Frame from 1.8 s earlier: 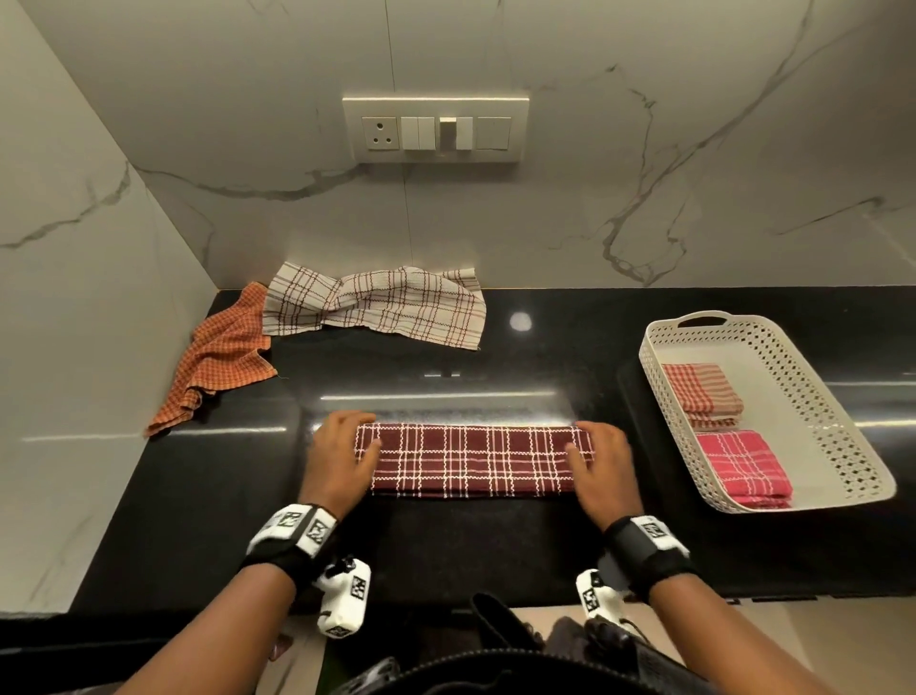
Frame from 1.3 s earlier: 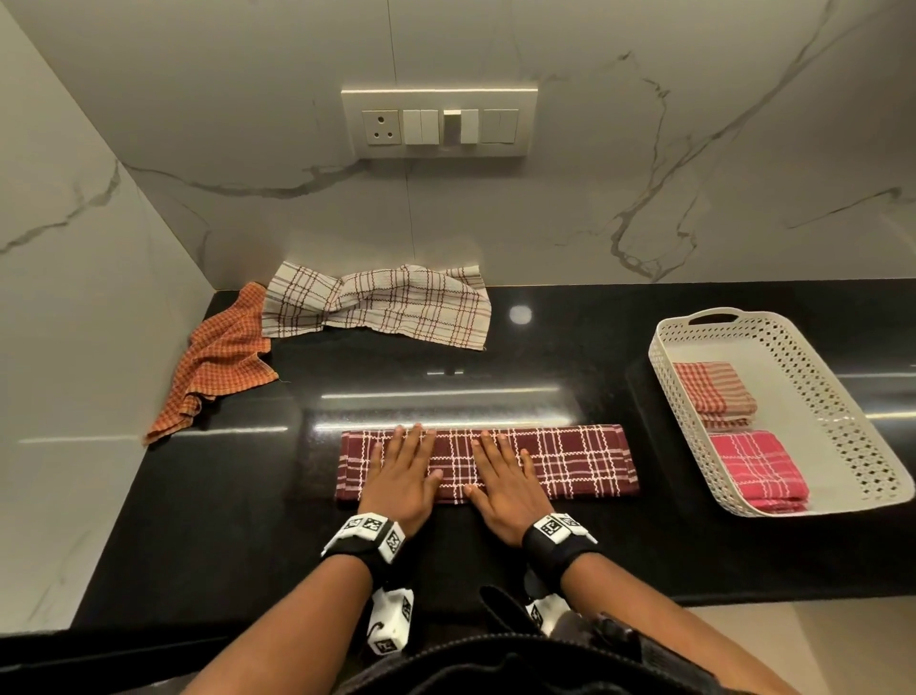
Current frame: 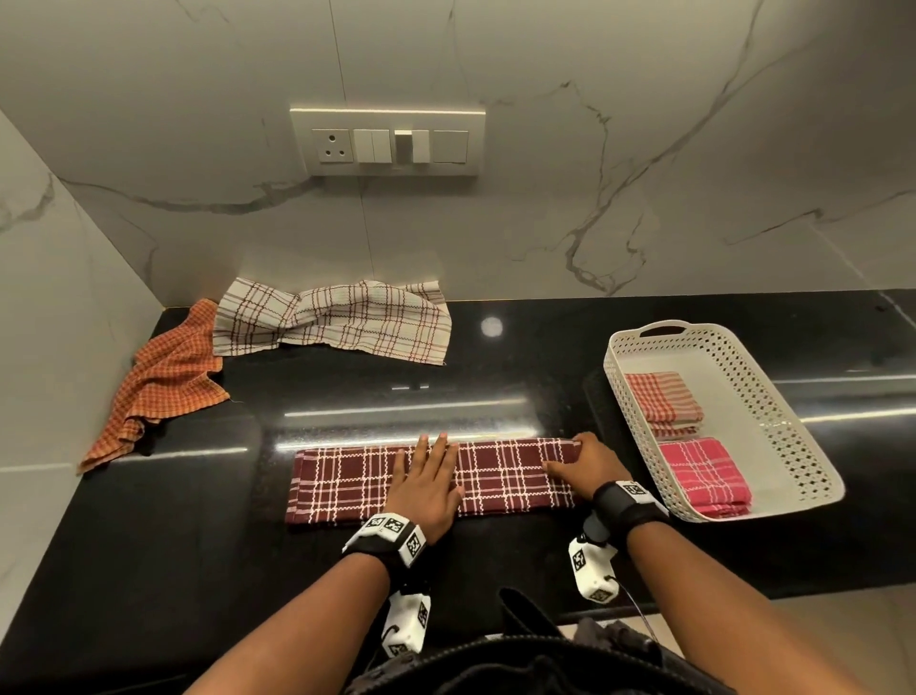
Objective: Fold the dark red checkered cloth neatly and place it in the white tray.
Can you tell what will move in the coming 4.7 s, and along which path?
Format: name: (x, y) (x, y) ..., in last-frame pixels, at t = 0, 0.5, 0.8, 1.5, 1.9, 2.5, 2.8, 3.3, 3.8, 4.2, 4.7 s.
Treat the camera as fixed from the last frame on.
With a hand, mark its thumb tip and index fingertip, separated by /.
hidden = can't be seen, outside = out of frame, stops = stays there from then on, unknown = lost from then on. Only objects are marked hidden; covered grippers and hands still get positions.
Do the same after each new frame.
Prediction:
dark red checkered cloth: (437, 480) (439, 477) (438, 478) (434, 469) (371, 477) (334, 486) (356, 477) (448, 485) stops
left hand: (461, 486)/(455, 442) (461, 487)/(451, 445) (464, 487)/(453, 444) (460, 486)/(452, 443) (366, 442)/(378, 430) (289, 490)/(298, 473) (308, 502)/(304, 470) (390, 499)/(384, 457) (426, 495)/(424, 452) stops
right hand: (548, 465)/(569, 448) (559, 453)/(563, 469) (564, 457)/(570, 475) (500, 408)/(494, 420) (368, 416)/(376, 432) (307, 461)/(316, 481) (359, 458)/(353, 472) (495, 469)/(487, 476) (422, 494)/(428, 455) (487, 476)/(498, 440) (496, 473)/(503, 485)

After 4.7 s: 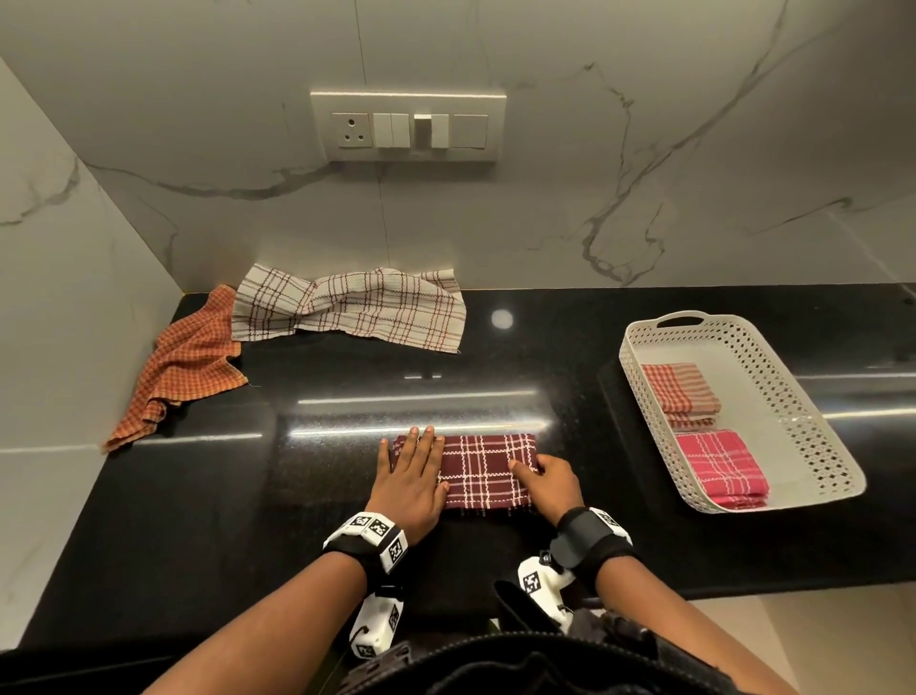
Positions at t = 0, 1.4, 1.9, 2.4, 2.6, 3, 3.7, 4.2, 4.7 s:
dark red checkered cloth: (469, 471) (426, 472) (418, 459) (428, 464) (429, 452) (434, 396) (467, 394) (582, 396) (762, 369)
left hand: (445, 482)/(438, 437) (403, 466)/(412, 452) (413, 475)/(407, 463) (406, 483)/(406, 466) (415, 465)/(391, 423) (415, 379)/(416, 372) (451, 350)/(460, 356) (560, 350)/(553, 355) (707, 346)/(697, 356)
right hand: (510, 460)/(517, 472) (439, 447)/(448, 444) (423, 455)/(420, 475) (432, 481)/(447, 486) (442, 475)/(447, 466) (451, 386)/(455, 364) (512, 348)/(500, 353) (605, 351)/(590, 359) (768, 364)/(761, 365)

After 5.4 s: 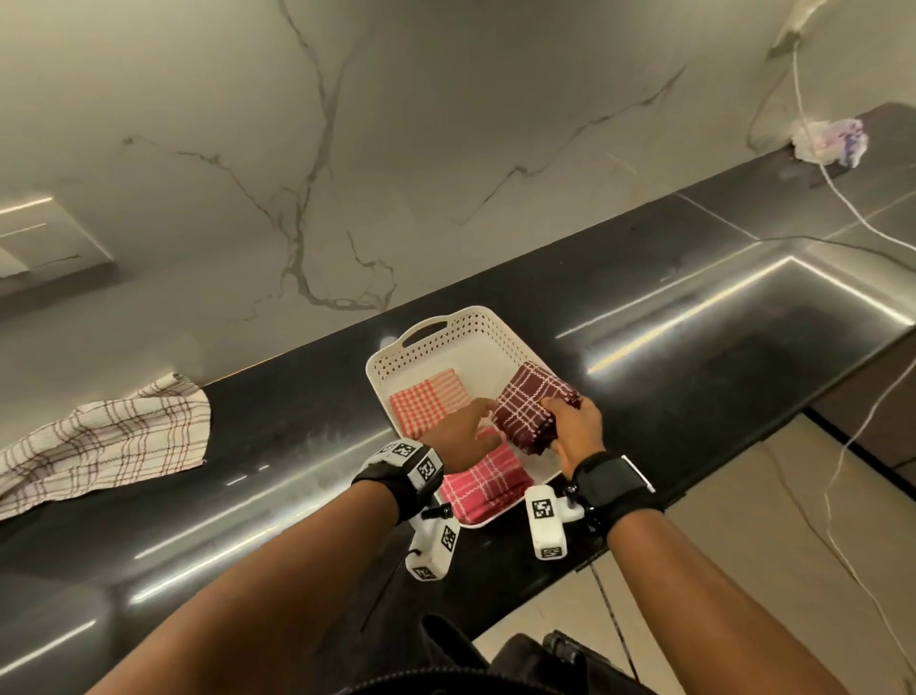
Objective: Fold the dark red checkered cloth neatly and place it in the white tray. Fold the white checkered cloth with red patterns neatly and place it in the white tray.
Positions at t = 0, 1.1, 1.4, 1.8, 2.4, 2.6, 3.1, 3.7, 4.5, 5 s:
dark red checkered cloth: (531, 406) (521, 435) (525, 441) (507, 444) stops
white checkered cloth with red lines: (103, 443) (103, 443) (103, 443) (103, 443) (103, 443) (90, 452) (127, 519) (50, 581) (142, 504) (73, 467)
left hand: (499, 433)/(496, 404) (520, 531)/(504, 458) (515, 525)/(502, 457) (425, 474)/(426, 439) outside/(12, 669) outside (31, 675)/(43, 630) (115, 579)/(121, 579) outside outside
right hand: (541, 404)/(552, 396) (506, 423)/(497, 399) (512, 432)/(501, 405) (418, 385)/(411, 372) (131, 526)/(133, 503) (135, 518)/(143, 474) (194, 609)/(199, 600) (115, 591)/(133, 562) (95, 412)/(93, 430) (61, 283)/(65, 299)

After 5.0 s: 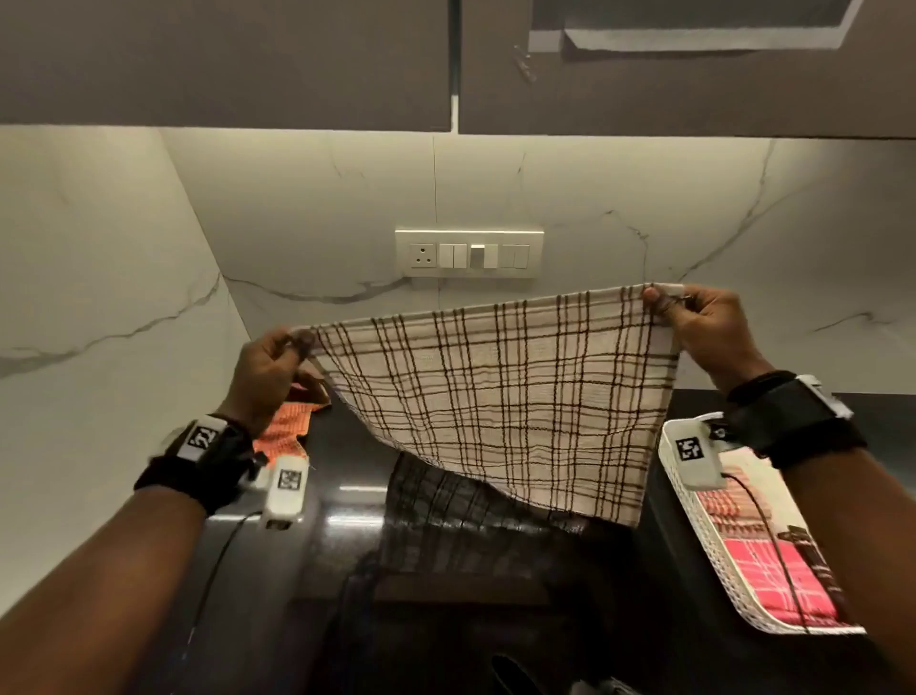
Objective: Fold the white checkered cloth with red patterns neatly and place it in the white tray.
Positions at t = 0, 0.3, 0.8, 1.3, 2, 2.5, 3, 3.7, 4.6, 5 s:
white checkered cloth with red lines: (501, 401) (495, 382) (495, 325) (490, 397) (486, 480) (486, 485) (485, 485) (492, 506) stops
left hand: (307, 345)/(316, 349) (319, 276)/(333, 276) (345, 234)/(357, 232) (338, 409)/(352, 406) (342, 579)/(351, 573) (351, 553)/(372, 542) (454, 578)/(444, 533) (412, 601)/(391, 552) (433, 526)/(410, 489) (451, 504)/(440, 465)
right hand: (649, 293)/(642, 302) (671, 257)/(658, 271) (665, 218)/(652, 228) (658, 410)/(644, 415) (626, 589)/(631, 576) (622, 560)/(624, 547) (492, 590)/(493, 544) (579, 600)/(596, 556) (567, 519)/(584, 490) (539, 495)/(558, 466)

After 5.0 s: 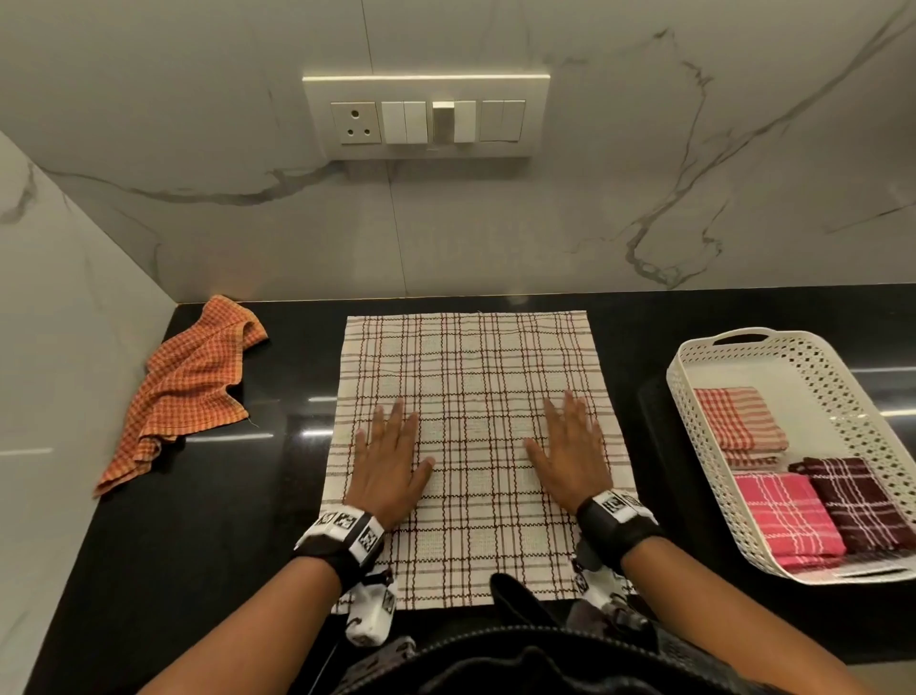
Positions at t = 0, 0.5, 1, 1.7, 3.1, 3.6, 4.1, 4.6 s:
white checkered cloth with red lines: (474, 447) (474, 445) (474, 444) (483, 443) (484, 452) (478, 450) (482, 458) (483, 479)
left hand: (428, 460)/(411, 412) (399, 420)/(383, 384) (449, 387)/(438, 345) (407, 369)/(379, 338) (380, 332)/(378, 302) (357, 320)/(349, 321) (336, 331)/(347, 348) (329, 445)/(324, 431)
right hand: (532, 441)/(553, 401) (548, 403)/(564, 370) (498, 373)/(511, 336) (552, 348)/(570, 321) (581, 328)/(580, 306) (578, 314)/(582, 314) (619, 334)/(609, 345) (635, 430)/(637, 420)

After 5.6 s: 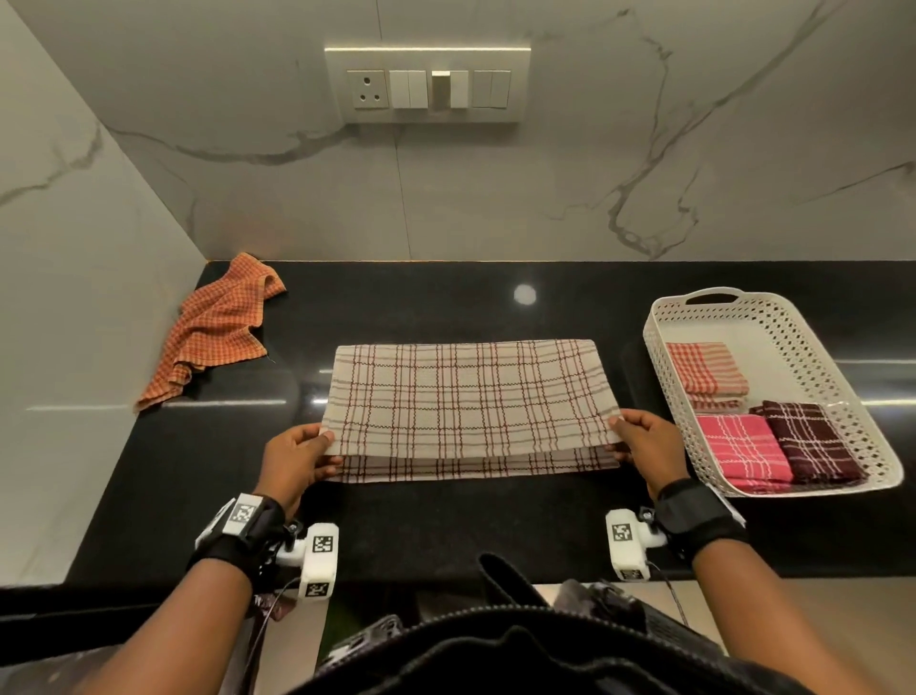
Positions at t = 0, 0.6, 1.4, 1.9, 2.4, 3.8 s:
left hand: (328, 435)/(333, 433) (325, 463)/(323, 456) (411, 463)/(397, 419) (395, 461)/(380, 419) (439, 385)/(445, 349) (385, 382)/(366, 348)
right hand: (612, 420)/(609, 417) (614, 448)/(620, 441) (510, 450)/(519, 409) (545, 439)/(564, 404) (476, 379)/(483, 348) (546, 367)/(567, 338)

